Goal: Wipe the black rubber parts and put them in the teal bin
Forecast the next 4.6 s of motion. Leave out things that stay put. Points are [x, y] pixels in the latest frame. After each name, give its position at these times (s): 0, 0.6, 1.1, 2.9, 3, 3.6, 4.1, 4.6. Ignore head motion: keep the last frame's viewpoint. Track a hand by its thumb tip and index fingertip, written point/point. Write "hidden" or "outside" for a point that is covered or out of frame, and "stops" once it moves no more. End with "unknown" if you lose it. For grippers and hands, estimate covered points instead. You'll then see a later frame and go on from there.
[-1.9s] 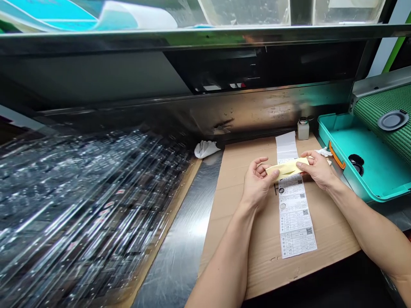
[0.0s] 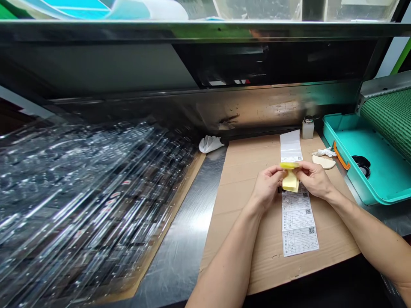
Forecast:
left hand: [289, 171]/[288, 170] [291, 170]/[282, 159] [295, 172]/[294, 174] [277, 167]/[280, 168] [277, 168]/[279, 170] [275, 164]/[279, 164] [293, 190]/[291, 178] [296, 203]/[292, 189]

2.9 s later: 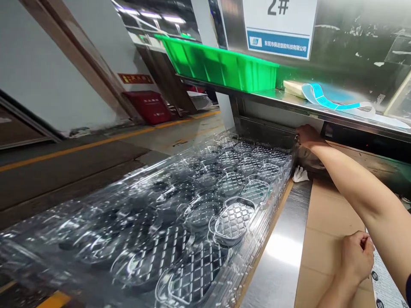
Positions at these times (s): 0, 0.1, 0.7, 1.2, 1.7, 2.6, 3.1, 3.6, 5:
white printed label strip: [381, 281] [381, 281] [381, 281] [381, 281] [381, 281] [401, 302] [403, 294] [391, 284] [393, 262]
left hand: [375, 244]/[377, 247] [375, 245]/[376, 249] [369, 237]/[366, 235] [379, 278]/[371, 256] [385, 302]/[374, 273] [378, 239]/[367, 233] [387, 241]/[372, 235] [377, 232]/[364, 226] [385, 247]/[374, 230]

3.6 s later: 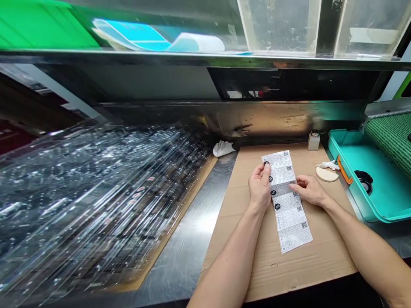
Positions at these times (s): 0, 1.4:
white printed label strip: [286, 198] [290, 183]
left hand: [271, 165]/[271, 165] [285, 174]/[279, 165]
right hand: [291, 185]/[289, 182] [296, 176]/[294, 177]

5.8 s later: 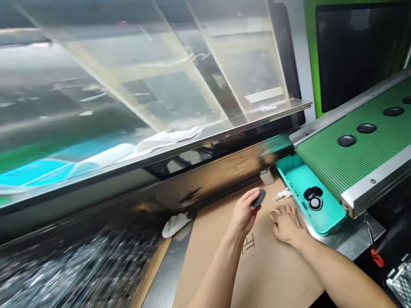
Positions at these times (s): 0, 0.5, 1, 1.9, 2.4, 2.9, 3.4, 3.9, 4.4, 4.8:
round black rubber part: [258, 198] [234, 223] [234, 224] [233, 225] [232, 230] [233, 229] [240, 231] [243, 232] [233, 226] [241, 232]
cream sponge pad: [275, 214] [208, 232] [222, 228] [242, 222] [241, 228] [238, 229] [235, 240] [235, 240] [235, 240] hidden
small white cloth: [282, 195] [282, 195] [282, 195] [282, 195] [282, 195] [282, 195] [270, 193] [262, 165] [231, 185] [235, 226]
left hand: [261, 192]/[259, 189] [228, 220]/[237, 217] unknown
right hand: [276, 223]/[273, 217] [239, 229]/[238, 221] unknown

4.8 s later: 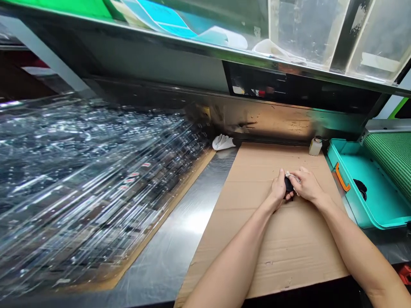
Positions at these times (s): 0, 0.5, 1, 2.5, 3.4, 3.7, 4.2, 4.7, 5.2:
round black rubber part: [288, 184] [290, 184] [290, 185] [286, 182] [279, 175] [286, 177] stops
cream sponge pad: hidden hidden hidden hidden [303, 171] [293, 171] [291, 176] [297, 171] [293, 174]
small white cloth: [290, 175] [298, 181] [295, 181] [298, 185] [316, 184] [322, 184] stops
left hand: [284, 167]/[295, 184] [284, 170]/[295, 185] [285, 170]/[295, 185] [279, 172]/[292, 180] [272, 169]/[284, 169] [281, 169]/[292, 168] [281, 171]/[291, 170] [277, 172]/[288, 168] [280, 173]/[292, 170]
right hand: [292, 176]/[289, 178] [294, 178]/[293, 180] [293, 178]/[292, 180] [297, 178]/[297, 183] [302, 172]/[303, 168] [290, 175]/[292, 170] [289, 176]/[291, 172] [289, 176]/[292, 173] [286, 175]/[291, 166]

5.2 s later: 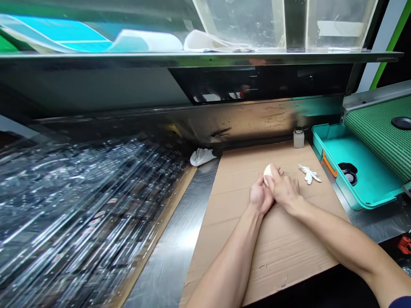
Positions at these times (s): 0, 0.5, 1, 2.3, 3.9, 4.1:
round black rubber part: [266, 176] [266, 176] [266, 176] [263, 177] [259, 164] [259, 164]
round black rubber part: [402, 123] [402, 123] [402, 123] hidden [391, 121] [311, 149]
cream sponge pad: [268, 173] [270, 180] [267, 180] [285, 171] hidden hidden
left hand: [262, 174]/[274, 167] [259, 173]/[271, 170] [259, 174]/[269, 168] [266, 174]/[259, 170] [391, 123]/[377, 119] [310, 137]/[302, 142]
right hand: [268, 174]/[273, 164] [271, 178]/[269, 177] [273, 175]/[273, 169] [285, 168]/[285, 165] [285, 174]/[281, 175] [286, 174]/[284, 173]

